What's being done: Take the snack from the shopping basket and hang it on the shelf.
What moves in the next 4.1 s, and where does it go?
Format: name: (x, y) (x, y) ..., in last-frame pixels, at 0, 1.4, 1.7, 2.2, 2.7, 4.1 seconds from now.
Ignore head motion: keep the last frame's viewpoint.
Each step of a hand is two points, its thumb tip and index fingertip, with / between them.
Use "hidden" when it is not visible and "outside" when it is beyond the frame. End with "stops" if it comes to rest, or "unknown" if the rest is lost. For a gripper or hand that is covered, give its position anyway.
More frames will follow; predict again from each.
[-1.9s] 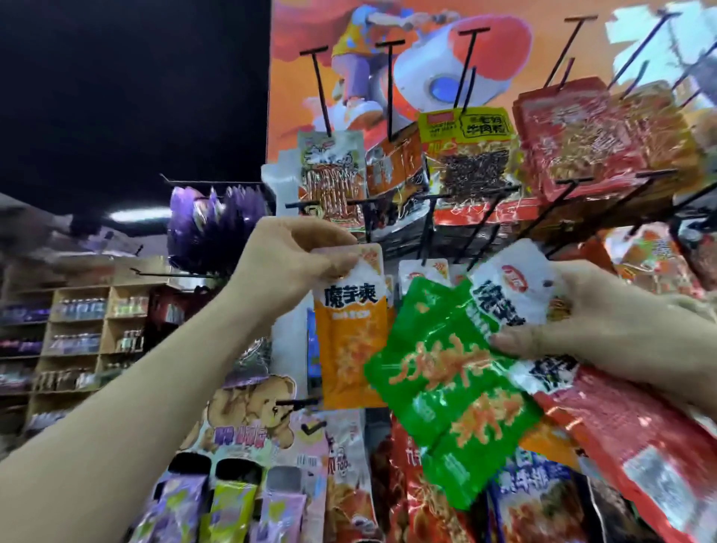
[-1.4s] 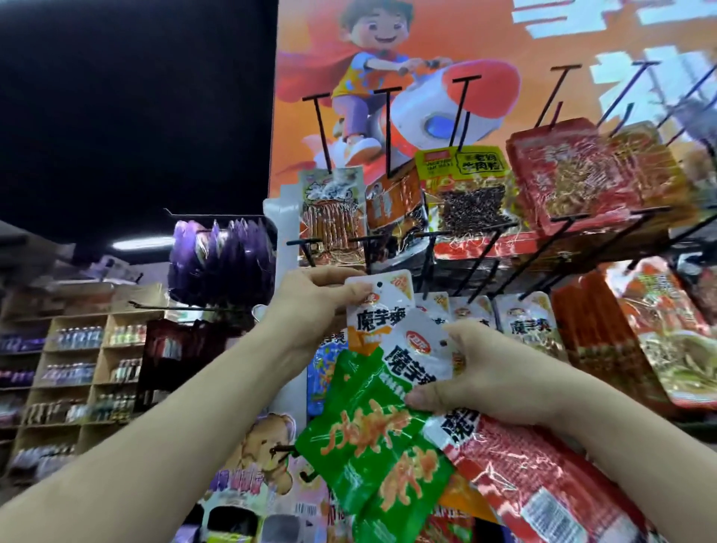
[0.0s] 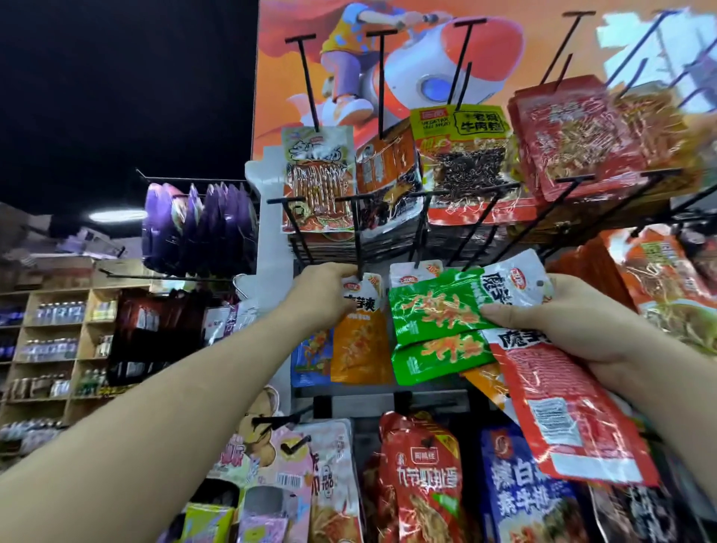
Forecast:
green konjac snack packet: (465, 300) (414, 310) (429, 316) (314, 281) (365, 344) (417, 310)
green konjac snack packet: (450, 354) (413, 356) (396, 381) (415, 416) (368, 513) (529, 369)
red konjac snack packet: (560, 403) (530, 455) (530, 471) (604, 511) (542, 531) (680, 436)
orange konjac snack packet: (493, 389) (458, 429) (450, 452) (512, 523) outside (592, 442)
left hand: (357, 299)/(357, 263) (362, 297)/(366, 273) (427, 309)/(416, 269) (300, 261)/(292, 227) (364, 292)/(345, 241) (413, 283)/(397, 253)
right hand: (473, 315)/(478, 295) (435, 343)/(436, 300) (429, 339)/(438, 287) (451, 400)/(433, 329) (392, 480)/(339, 371) (554, 358)/(543, 273)

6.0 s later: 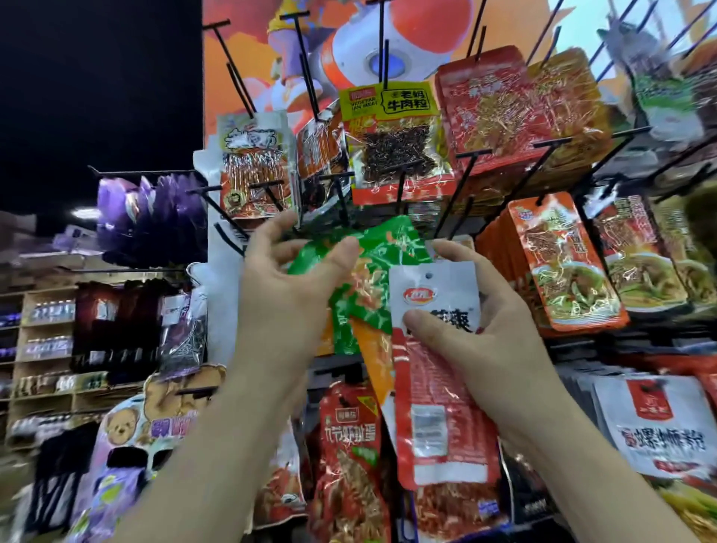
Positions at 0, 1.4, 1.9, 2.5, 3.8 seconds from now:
green konjac snack packet: (372, 271) (256, 328) (222, 390) (316, 362) (353, 274)
red konjac snack packet: (440, 378) (324, 420) (334, 431) (431, 410) (481, 356)
orange konjac snack packet: (378, 364) (270, 406) (320, 414) (376, 422) (415, 339)
left hand: (371, 241)/(328, 216) (216, 335)/(218, 333) (253, 289)/(249, 286) (307, 276)/(308, 281) (341, 198)/(336, 217)
right hand: (404, 313)/(425, 245) (284, 329)/(299, 356) (241, 359)/(272, 373) (356, 360)/(364, 363) (413, 314)/(396, 266)

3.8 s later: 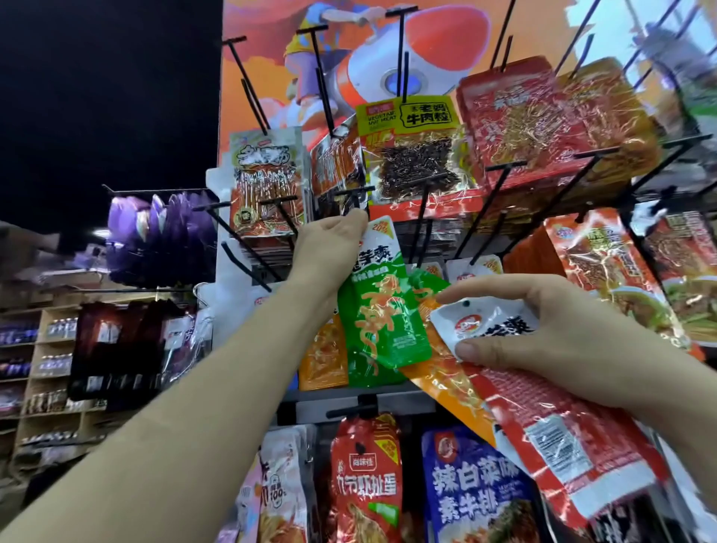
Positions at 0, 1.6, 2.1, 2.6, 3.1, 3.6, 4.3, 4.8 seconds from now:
green konjac snack packet: (379, 300) hidden (358, 312) (358, 312) hidden hidden hidden hidden
green konjac snack packet: (426, 284) (415, 223) (470, 394) (412, 348) (374, 299) (376, 321) (372, 347) (376, 356)
red konjac snack packet: (543, 409) (413, 344) (263, 295) (361, 437) (296, 364) (330, 305) (347, 322) (346, 332)
orange konjac snack packet: (457, 383) (355, 298) (212, 294) (302, 392) (365, 358) (384, 309) (386, 335) (382, 343)
left hand: (365, 216)/(359, 237) (416, 346)/(397, 312) (279, 321)/(284, 303) (362, 474)/(364, 450) (271, 308)/(320, 309) (327, 263)/(356, 228) (348, 286)/(360, 261) (363, 282)/(352, 294)
right hand: (454, 352)/(431, 294) (428, 299)/(433, 265) (481, 401)/(453, 324) (425, 292)/(399, 291) (361, 223)/(359, 235) (368, 228)/(362, 240) (394, 286)/(398, 291) (396, 290)/(421, 304)

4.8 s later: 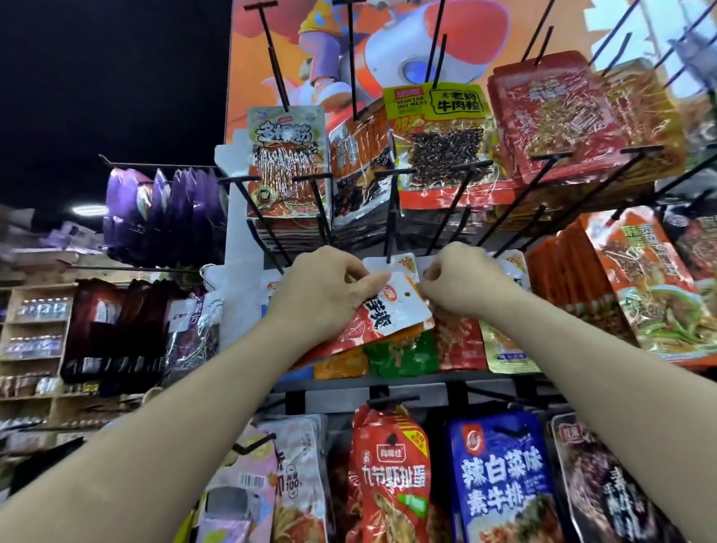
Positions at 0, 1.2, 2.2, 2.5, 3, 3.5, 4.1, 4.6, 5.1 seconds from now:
red konjac snack packet: (367, 319) (393, 292) (476, 380) (485, 290) (479, 266) (483, 265) (442, 303) (445, 303) (450, 346)
orange konjac snack packet: (406, 331) (454, 451) (642, 479) (594, 361) (556, 351) (558, 348) (522, 330) (545, 304) (507, 287)
left hand: (389, 267)/(374, 280) (377, 342)/(406, 286) (471, 268)/(480, 253) (486, 201)/(487, 197) (463, 204)/(471, 208) (467, 201)/(464, 211) (444, 284)/(433, 244) (456, 284)/(441, 271) (419, 279)/(424, 276)
right hand: (416, 279)/(441, 294) (435, 301)/(429, 350) (482, 297)/(474, 342) (491, 216)/(482, 260) (481, 219)/(475, 249) (484, 213)/(482, 234) (516, 285)/(505, 281) (544, 274)/(566, 203) (533, 284)/(543, 247)

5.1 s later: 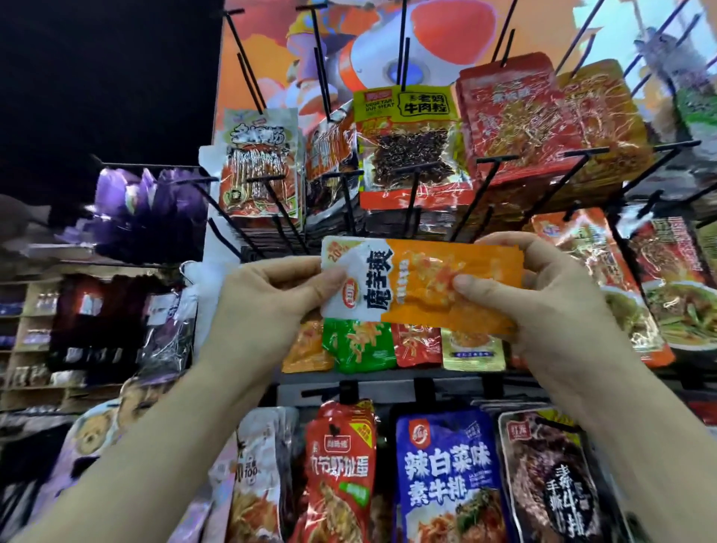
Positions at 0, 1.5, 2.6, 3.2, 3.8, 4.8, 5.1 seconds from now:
orange konjac snack packet: (421, 284) (280, 286) (296, 318) (187, 360) hidden hidden hidden
left hand: (348, 276)/(353, 274) (284, 216)/(288, 219) (276, 328)/(296, 277) outside unknown
right hand: (453, 282)/(471, 246) (289, 263)/(289, 213) (336, 293)/(327, 289) outside unknown

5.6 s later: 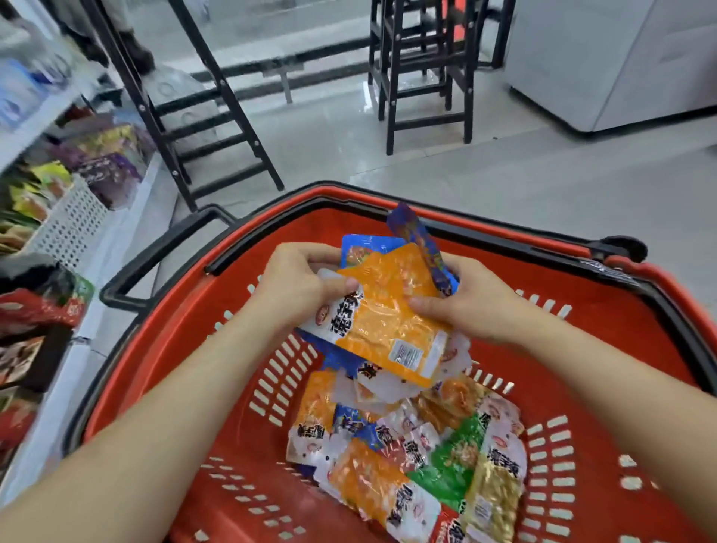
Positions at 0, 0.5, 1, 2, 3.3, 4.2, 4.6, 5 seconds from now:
bunch of orange and blue snack packets: (387, 308) (381, 314) (392, 297) (407, 278) hidden hidden hidden hidden
left hand: (356, 291)/(361, 267) (324, 281)/(339, 274) (314, 251)/(322, 239) (375, 233)/(361, 214) unknown
right hand: (404, 305)/(403, 283) (439, 291)/(444, 287) (441, 270)/(442, 255) (391, 269)/(386, 239) unknown

